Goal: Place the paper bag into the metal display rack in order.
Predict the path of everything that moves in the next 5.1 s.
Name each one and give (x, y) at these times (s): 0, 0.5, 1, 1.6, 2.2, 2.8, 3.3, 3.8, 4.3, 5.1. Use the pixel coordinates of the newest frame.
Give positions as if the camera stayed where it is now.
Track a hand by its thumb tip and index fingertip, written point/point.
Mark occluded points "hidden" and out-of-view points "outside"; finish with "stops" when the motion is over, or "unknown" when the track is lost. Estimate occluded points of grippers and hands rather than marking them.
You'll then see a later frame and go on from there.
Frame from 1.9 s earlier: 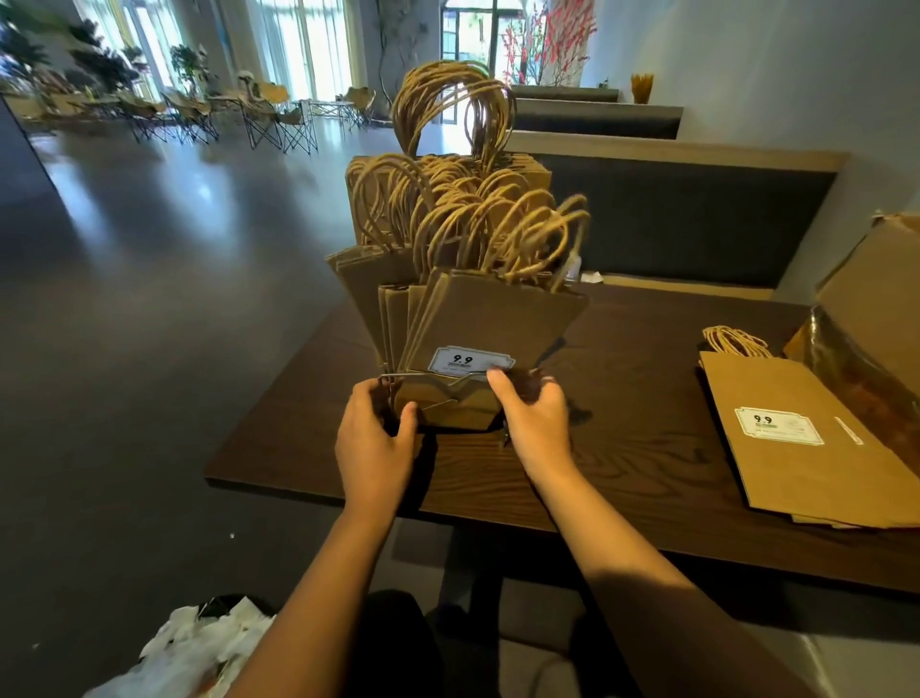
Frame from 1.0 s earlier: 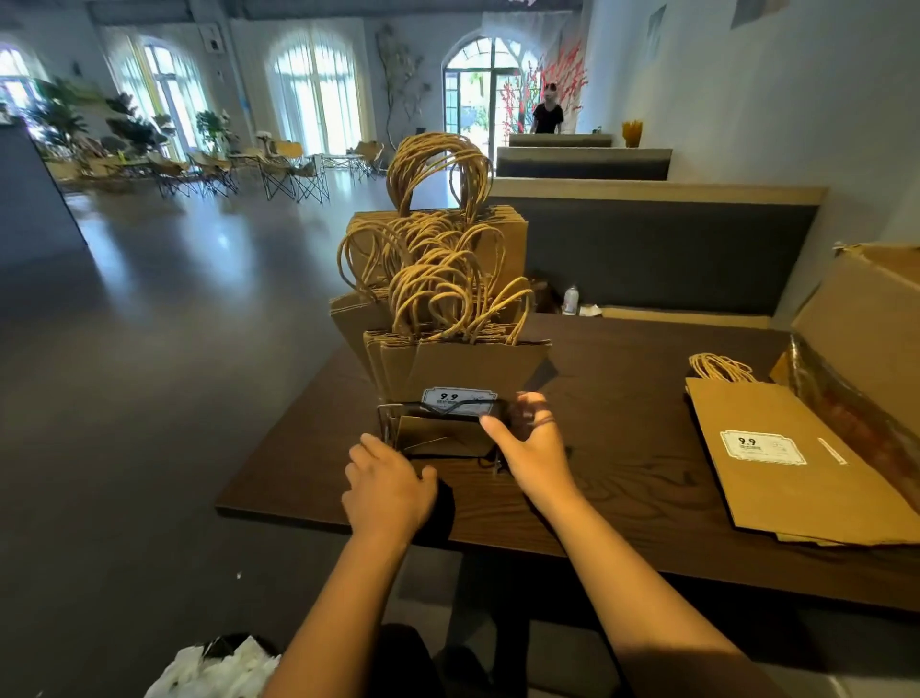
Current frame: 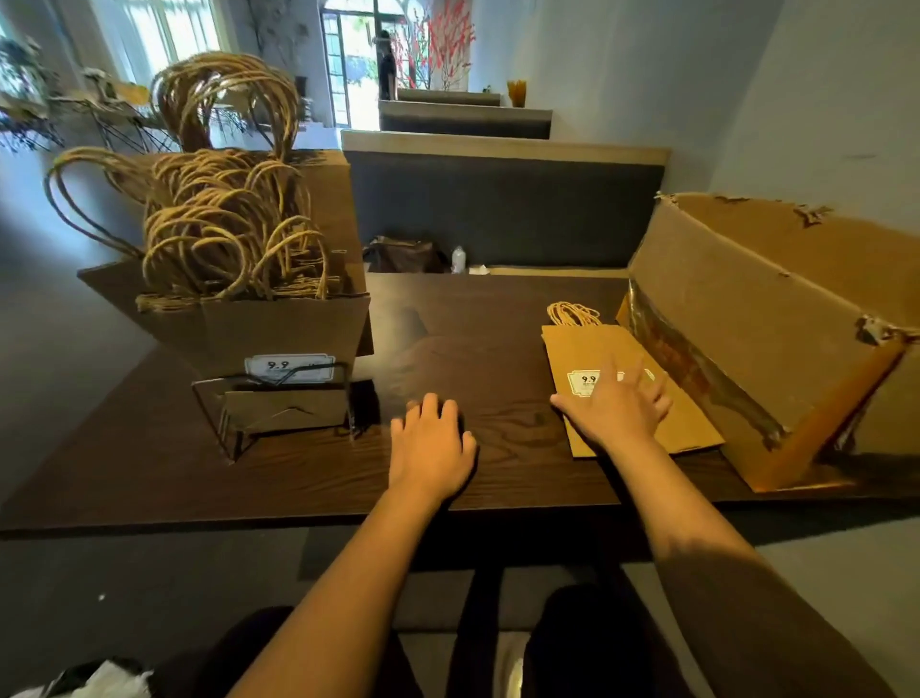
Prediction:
bunch of brown paper bags: (607, 386) (530, 392) (460, 390) (477, 392) (496, 336) (437, 320) (430, 321) (442, 329) (494, 335) (490, 301)
single brown paper bag: hidden hidden hidden (474, 470) (474, 470) (511, 389) (522, 373) (561, 327) hidden hidden
left hand: (471, 429)/(455, 421) (496, 412)/(480, 410) (464, 409)/(450, 397) (461, 402)/(466, 388) (456, 386)/(450, 366) (429, 375)/(424, 359) (427, 376)/(419, 362) (433, 376)/(436, 356) (468, 397)/(451, 361) (455, 380)/(443, 351)
right hand: (552, 393)/(611, 361) (489, 403)/(531, 384) (514, 387)/(522, 377) (492, 403)/(520, 350) (501, 383)/(510, 358) (503, 394)/(543, 360) (539, 377)/(565, 362) (564, 357)/(576, 356) (489, 403)/(500, 373) (468, 382)/(483, 345)

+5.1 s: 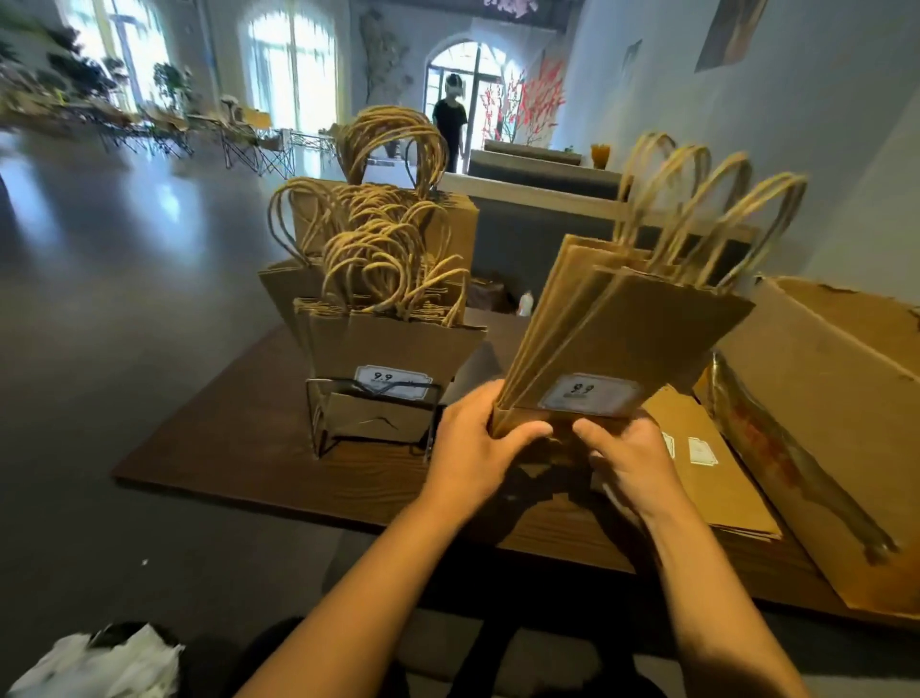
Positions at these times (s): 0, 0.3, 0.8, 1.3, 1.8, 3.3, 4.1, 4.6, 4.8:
bunch of brown paper bags: (611, 353) (518, 344) (439, 257) (395, 289) (400, 333) (371, 369) (356, 381) stops
bunch of brown paper bags: (697, 463) (697, 463) (697, 463) (697, 463) (697, 463) (697, 463) (697, 463) (647, 448) (599, 448)
left hand: (551, 421)/(540, 391) (351, 370)/(348, 358) (343, 403)/(322, 407) (339, 406)/(331, 412) (332, 412)/(313, 395) (347, 419)/(320, 381) (457, 455)/(440, 461) (530, 478)/(516, 453) (549, 477)/(526, 443)
right hand: (568, 425)/(574, 392) (496, 370)/(507, 350) (426, 314)/(466, 324) (396, 347)/(407, 333) (401, 374)/(409, 368) (421, 372)/(457, 363) (531, 409)/(554, 381) (616, 451)/(659, 441) (576, 458)/(611, 441)

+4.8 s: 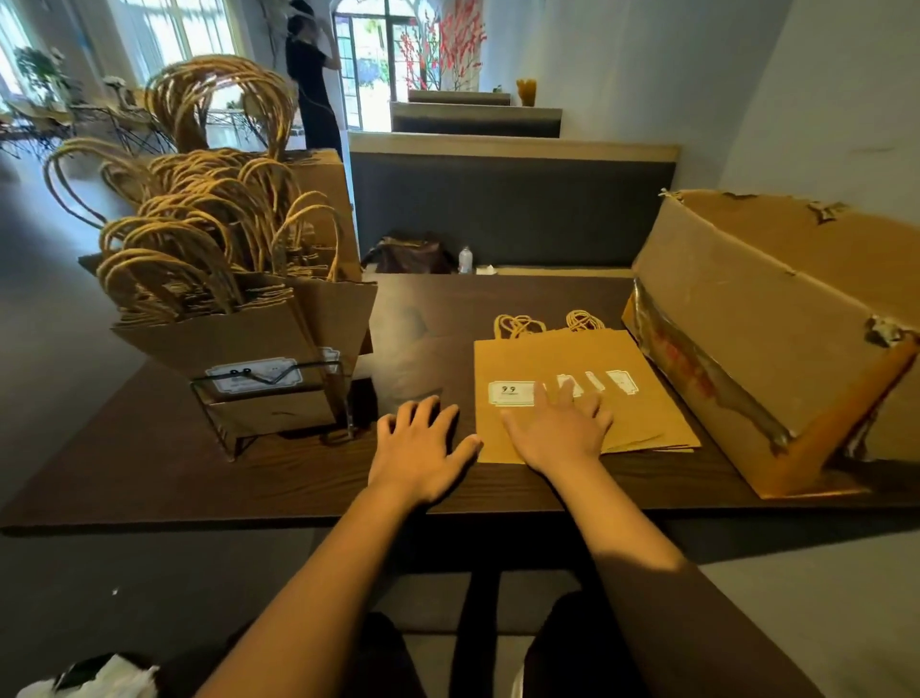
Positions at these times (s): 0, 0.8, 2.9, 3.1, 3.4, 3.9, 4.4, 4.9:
bunch of brown paper bags: (520, 396) (481, 397) hidden (326, 272) (289, 302) (230, 268) (240, 263) (243, 259)
left hand: (475, 433)/(455, 404) (475, 436)/(450, 395) (246, 405)/(219, 409) (242, 402)/(228, 409) (252, 405)/(222, 412) (256, 403)/(251, 402) (248, 405)/(257, 385) (246, 397)/(264, 394)
right hand: (504, 408)/(541, 385) (493, 392)/(517, 386) unknown

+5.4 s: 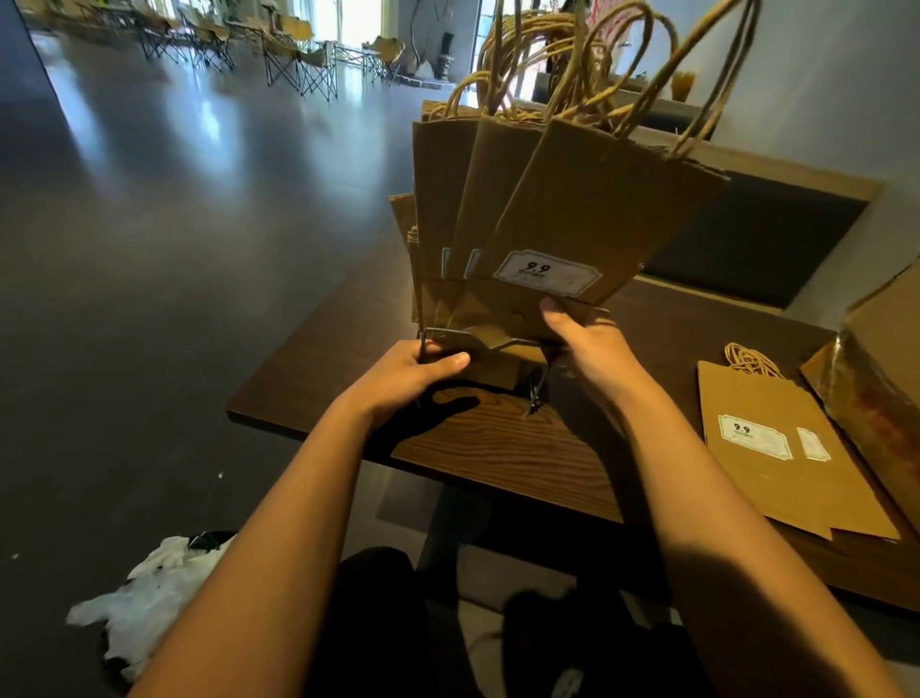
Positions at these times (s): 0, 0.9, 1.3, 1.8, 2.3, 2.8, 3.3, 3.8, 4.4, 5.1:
bunch of brown paper bags: (546, 237) (536, 296) (520, 303) (511, 309) (512, 329) (509, 328) (511, 339) stops
bunch of brown paper bags: (762, 446) (762, 446) (762, 446) (762, 446) (762, 446) (762, 446) (762, 446) (767, 443) (671, 425) (661, 431)
left hand: (465, 357)/(474, 363) (433, 338)/(445, 339) (436, 323)/(438, 331) (439, 353)/(426, 343) (441, 366)/(424, 366) (433, 372)/(431, 356) (496, 349)/(476, 343) (615, 427)/(608, 414) (655, 460)/(633, 413) (643, 448)/(625, 415)
right hand: (537, 295)/(542, 287) (550, 345)/(540, 354) (540, 366)/(533, 394) (536, 377)/(544, 384) (517, 379)/(546, 379) (554, 345)/(555, 333) (608, 373)/(626, 358) (760, 439)/(804, 441) (663, 428)/(711, 428) (652, 434)/(698, 427)

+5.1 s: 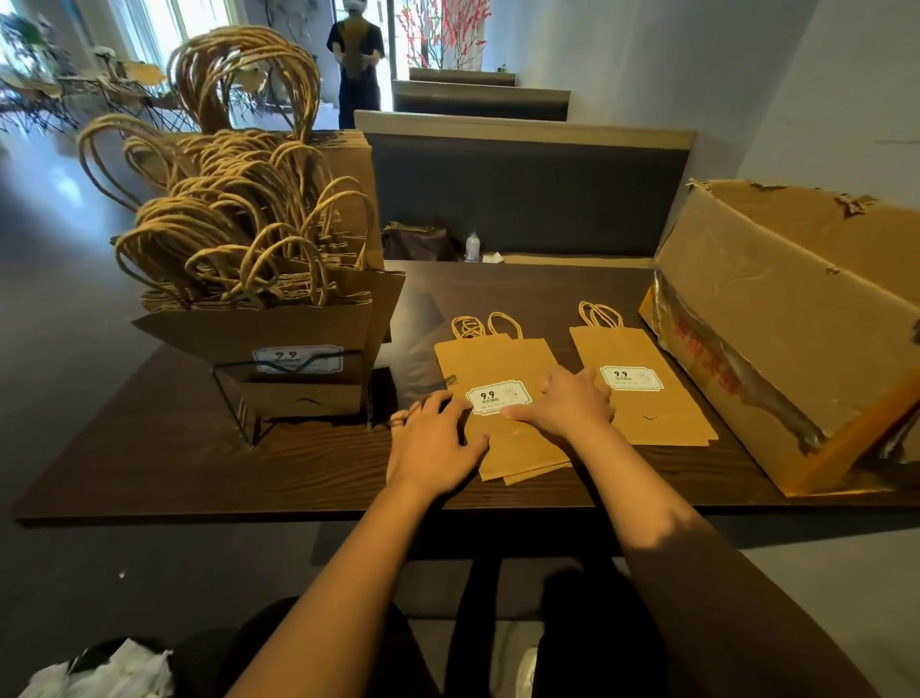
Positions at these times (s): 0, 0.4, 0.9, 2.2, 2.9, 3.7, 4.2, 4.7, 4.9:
bunch of brown paper bags: (506, 406) (500, 404) (499, 346) (401, 274) (296, 281) (276, 314) (278, 330) (280, 337) (310, 345)
left hand: (486, 427)/(471, 399) (484, 427)/(463, 386) (474, 383)/(473, 358) (271, 401)/(246, 363) (271, 387)/(248, 377) (287, 412)/(226, 354) (262, 392)/(245, 383) (258, 399)/(240, 406) (257, 401)/(243, 403)
right hand: (501, 411)/(548, 391) (502, 405)/(535, 381) (498, 390)/(522, 385) (377, 338)/(393, 330) (333, 326)/(345, 323) (307, 340)/(322, 314) (345, 347)/(347, 342) (346, 384)/(359, 367) (353, 401)/(372, 377)

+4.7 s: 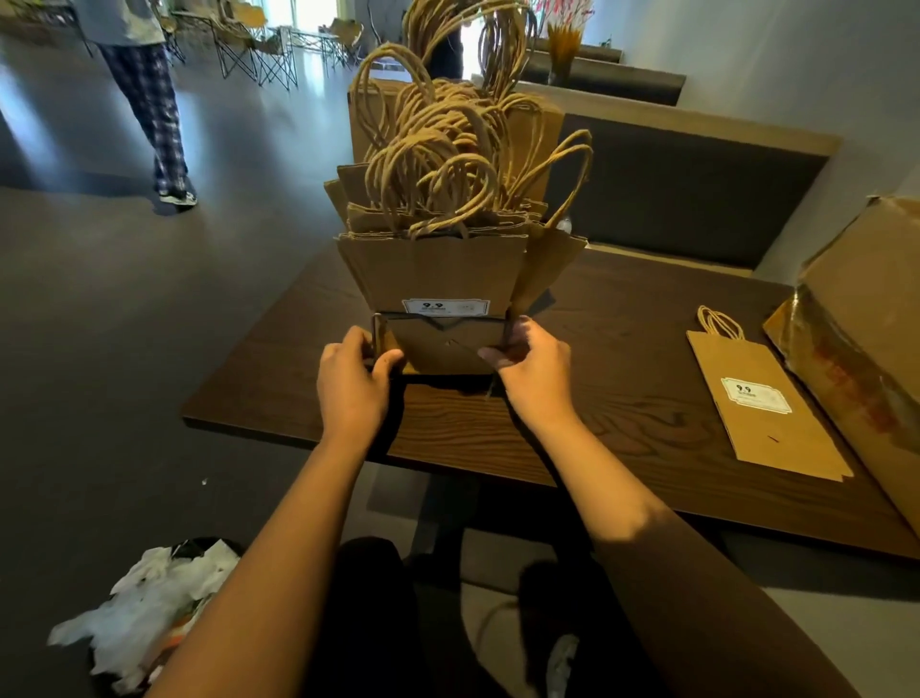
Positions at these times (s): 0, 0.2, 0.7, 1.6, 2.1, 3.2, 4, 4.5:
bunch of brown paper bags: (443, 295) (460, 308) (456, 319) (463, 328) stops
bunch of brown paper bags: (763, 403) (763, 403) (763, 403) (763, 403) (768, 403) (650, 375) (577, 311) (520, 260)
left hand: (395, 350)/(379, 354) (394, 352)/(383, 352) (392, 367)/(386, 371) (439, 381)/(401, 375) (618, 417)/(613, 411) (617, 389)/(610, 349) (434, 376)/(415, 335) (405, 355)/(401, 320)
right hand: (479, 351)/(492, 336) (477, 368)/(497, 348) (473, 360)/(490, 360) (554, 360)/(572, 330) (729, 417)/(801, 410) (625, 424)/(656, 413) unknown

